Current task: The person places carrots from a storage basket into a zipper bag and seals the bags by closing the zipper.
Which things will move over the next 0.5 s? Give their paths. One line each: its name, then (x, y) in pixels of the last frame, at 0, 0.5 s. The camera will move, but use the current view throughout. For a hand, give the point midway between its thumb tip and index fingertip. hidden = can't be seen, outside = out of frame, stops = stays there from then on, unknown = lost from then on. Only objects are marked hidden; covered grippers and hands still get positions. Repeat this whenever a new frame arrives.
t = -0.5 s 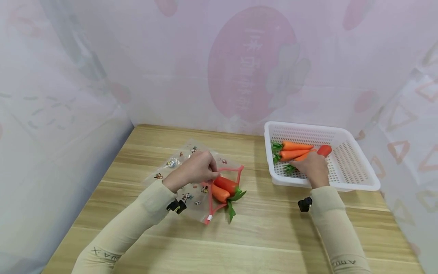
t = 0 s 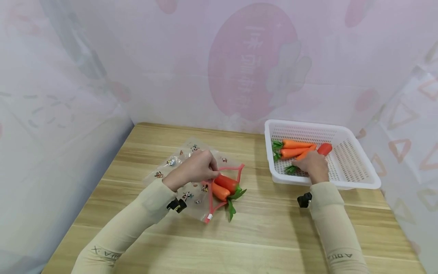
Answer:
right hand: (293, 163) (300, 169)

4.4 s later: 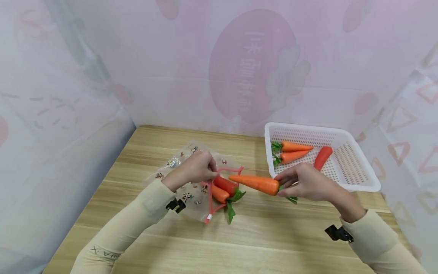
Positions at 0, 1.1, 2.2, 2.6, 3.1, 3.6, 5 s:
orange carrot with green leaves: (259, 184) (229, 185) (220, 184) stops
right hand: (270, 189) (235, 188) (217, 187) (227, 183) (249, 176) (274, 169) (311, 170)

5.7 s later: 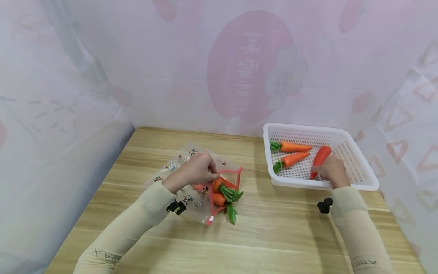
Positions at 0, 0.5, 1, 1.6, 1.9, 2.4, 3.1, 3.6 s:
long red chili pepper: (320, 158) (320, 157) (322, 158) (333, 156) (335, 154) (336, 155) (319, 155) (307, 156)
right hand: (311, 169) (310, 171) (317, 174) (335, 162) (338, 160) (343, 160) (331, 161) (322, 163)

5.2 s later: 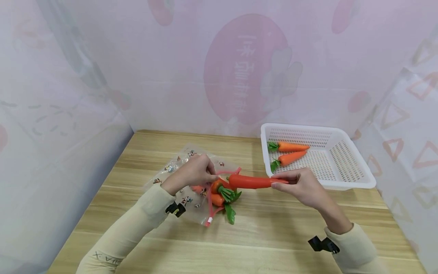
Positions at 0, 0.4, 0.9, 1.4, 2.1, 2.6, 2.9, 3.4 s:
long red chili pepper: (253, 183) (244, 183) (235, 180) (228, 177) stops
right hand: (266, 183) (254, 185) (241, 184) (231, 181) (225, 178) (230, 180) (237, 177) (255, 170)

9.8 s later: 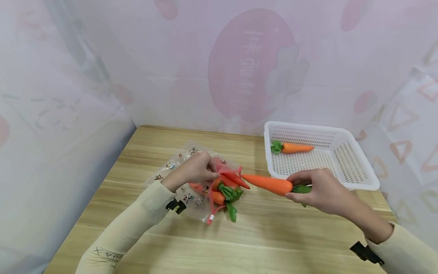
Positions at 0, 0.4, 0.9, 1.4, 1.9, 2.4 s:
orange carrot with green leaves: (272, 184) (256, 189) (241, 183) (232, 179) (229, 178) (227, 176)
right hand: (279, 191) (264, 194) (249, 189) (238, 185) (229, 181) (227, 180)

